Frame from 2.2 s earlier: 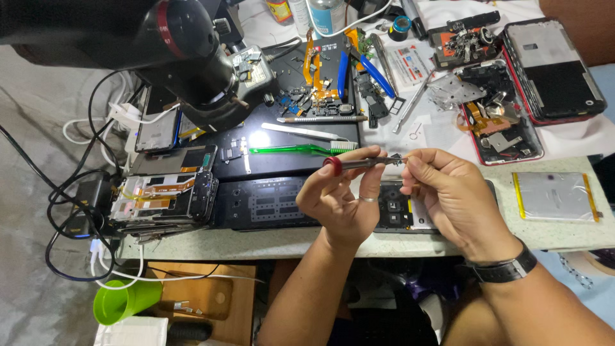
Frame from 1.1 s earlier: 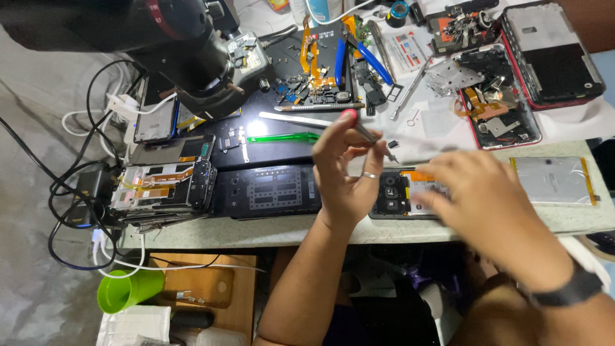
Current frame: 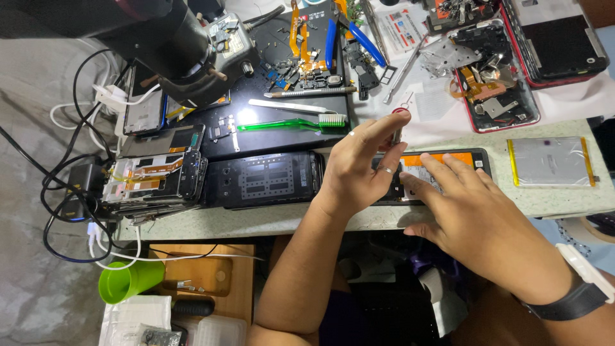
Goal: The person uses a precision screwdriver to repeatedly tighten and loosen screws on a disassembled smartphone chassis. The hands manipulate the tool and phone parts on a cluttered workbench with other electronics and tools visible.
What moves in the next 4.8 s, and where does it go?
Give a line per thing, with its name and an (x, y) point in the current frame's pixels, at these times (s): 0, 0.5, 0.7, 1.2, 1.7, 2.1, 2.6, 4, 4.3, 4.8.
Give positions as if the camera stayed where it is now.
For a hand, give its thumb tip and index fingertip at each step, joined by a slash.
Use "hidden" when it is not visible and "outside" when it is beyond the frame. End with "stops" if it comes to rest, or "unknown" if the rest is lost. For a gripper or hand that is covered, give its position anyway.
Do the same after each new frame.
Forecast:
precision screwdriver with red cap: (397, 136) (396, 139) (396, 140) (395, 143) (398, 146) (396, 145) (397, 147) hidden hidden (403, 147)
left hand: (403, 146)/(402, 114) (401, 150)/(397, 117) (403, 150)/(399, 120) (408, 153)/(397, 123) (408, 155)/(405, 124) (410, 147)/(410, 120) (413, 154)/(405, 128) (416, 154)/(423, 131) (411, 145)/(418, 124) (414, 154)/(415, 124)
right hand: (409, 232)/(406, 177) (411, 228)/(410, 178) (408, 177)/(409, 156) (401, 172)/(398, 161) (401, 173)/(407, 166) (400, 175)/(400, 160) (402, 173)/(399, 164) (406, 169)/(412, 161) (402, 170)/(405, 154) (407, 171)/(409, 159)

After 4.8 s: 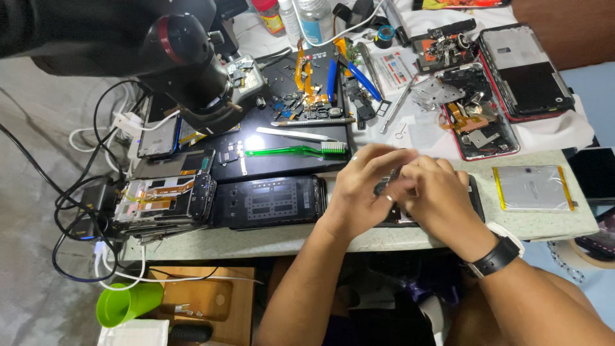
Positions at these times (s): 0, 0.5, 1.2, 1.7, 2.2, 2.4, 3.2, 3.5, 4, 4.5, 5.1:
precision screwdriver with red cap: (394, 176) hidden hidden hidden (398, 166) (370, 162) (339, 150) (346, 150) (353, 149) (360, 148) (357, 147)
left hand: (404, 183)/(405, 156) (397, 175)/(403, 156) (397, 175)/(401, 156) (397, 170)/(402, 149) (400, 173)/(410, 144) (372, 154)/(351, 127) (349, 144)/(305, 138) (351, 148)/(308, 138) (359, 147)/(323, 136) (367, 148)/(332, 135) (363, 146)/(326, 128)
right hand: (398, 198)/(400, 186) (396, 196)/(399, 180) (393, 193)/(399, 176) (395, 192)/(400, 178) (398, 193)/(406, 182) (392, 193)/(399, 186) (383, 167)/(387, 154) (390, 161)/(396, 151) (393, 165)/(394, 154) (395, 166)/(399, 160) (400, 166)/(401, 163)

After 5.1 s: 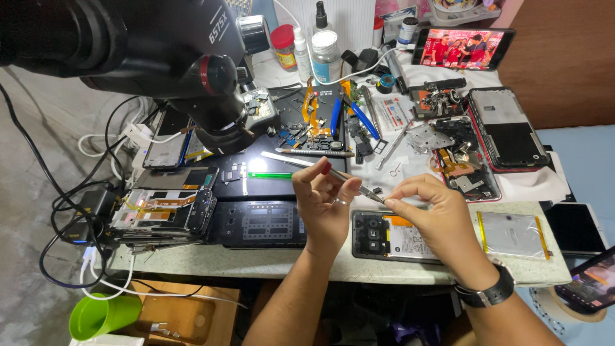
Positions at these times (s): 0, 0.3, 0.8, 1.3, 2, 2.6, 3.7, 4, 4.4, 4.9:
precision screwdriver with red cap: (353, 184) (354, 182) (347, 181) (337, 185) (336, 189) (337, 192) (354, 191) (349, 189) (345, 192) (343, 234)
left hand: (357, 183)/(326, 164) (359, 182)/(330, 166) (348, 179)/(313, 163) (332, 186)/(298, 169) (339, 194)/(302, 179) (339, 195)/(302, 186) (365, 197)/(326, 188) (360, 193)/(319, 185) (353, 195)/(320, 179) (350, 239)/(333, 220)
right hand: (390, 205)/(391, 202) (387, 205)/(392, 201) (397, 194)/(394, 192) (401, 198)/(408, 190) (400, 198)/(404, 190) (399, 197)/(400, 185) (401, 191)/(405, 187) (404, 191)/(404, 187) (409, 200)/(412, 197) (387, 270)/(380, 249)

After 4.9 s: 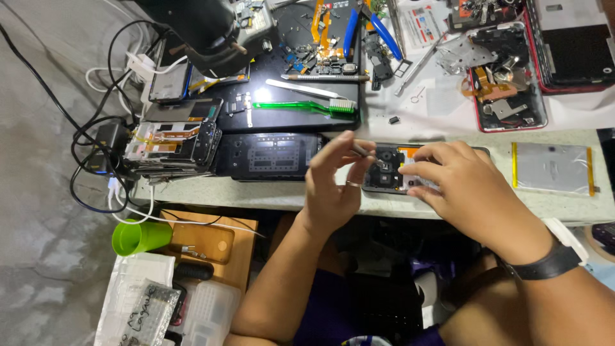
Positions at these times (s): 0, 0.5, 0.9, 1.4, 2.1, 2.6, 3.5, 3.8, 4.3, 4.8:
precision screwdriver with red cap: (361, 151) (385, 157) (389, 157) (391, 151) (402, 149) (410, 148) (407, 146) stops
left hand: (371, 159)/(350, 134) (388, 161)/(383, 139) (390, 161)/(388, 138) (400, 162)/(390, 129) (415, 157)/(421, 132) (411, 143)/(421, 122) (410, 145)/(413, 121) (416, 154)/(414, 131) (409, 145)/(409, 117) (414, 146)/(415, 124)
right hand: (412, 195)/(406, 173) (414, 203)/(405, 177) (414, 204)/(402, 176) (405, 187)/(405, 165) (405, 174)/(412, 162) (403, 175)/(410, 162) (401, 172)/(409, 161) (401, 171)/(410, 157) (400, 173)/(408, 166) (403, 171)/(411, 158)

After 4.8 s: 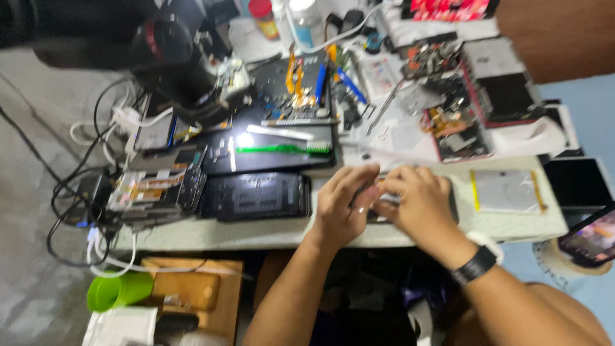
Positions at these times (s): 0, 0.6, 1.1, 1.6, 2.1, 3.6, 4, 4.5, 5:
precision screwdriver with red cap: (368, 185) (367, 188) (305, 163) (314, 165) (311, 164) (316, 164) (319, 164) (311, 166) (316, 167)
left hand: (377, 183)/(373, 164) (372, 190)/(370, 168) (297, 166)/(268, 164) (313, 165)/(279, 167) (305, 167)/(276, 164) (311, 166)/(282, 162) (311, 165)/(286, 159) (302, 171)/(273, 169) (311, 172)/(281, 167)
right hand: (373, 205)/(378, 193) (379, 209)/(381, 193) (394, 168)/(396, 163) (355, 172)/(354, 157) (358, 172)/(357, 159) (362, 174)/(362, 163) (362, 170)/(363, 165) (373, 163)/(371, 159) (373, 164)/(371, 162)

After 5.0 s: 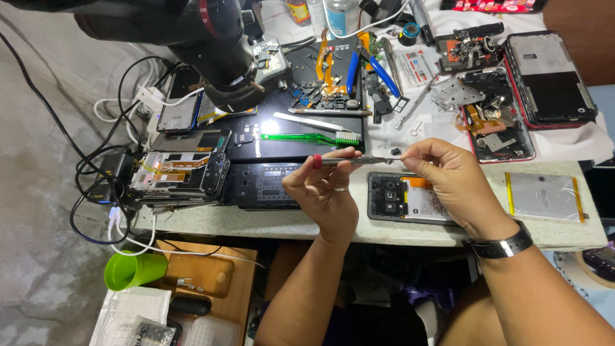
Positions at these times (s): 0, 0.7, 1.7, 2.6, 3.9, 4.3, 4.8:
precision screwdriver with red cap: (352, 161) (351, 160) (354, 179) (362, 185) (373, 185) (377, 187) (386, 172)
left hand: (346, 165)/(316, 159) (345, 164)/(315, 159) (359, 188)/(313, 187) (373, 190)/(324, 182) (376, 189)/(362, 175) (383, 192)/(372, 175) (390, 178)/(383, 156)
right hand: (407, 161)/(405, 160) (407, 161)/(404, 160) (404, 175)/(403, 174) (417, 188)/(411, 183) (393, 221)/(397, 210) (394, 221)/(396, 209) (388, 213)/(385, 196)

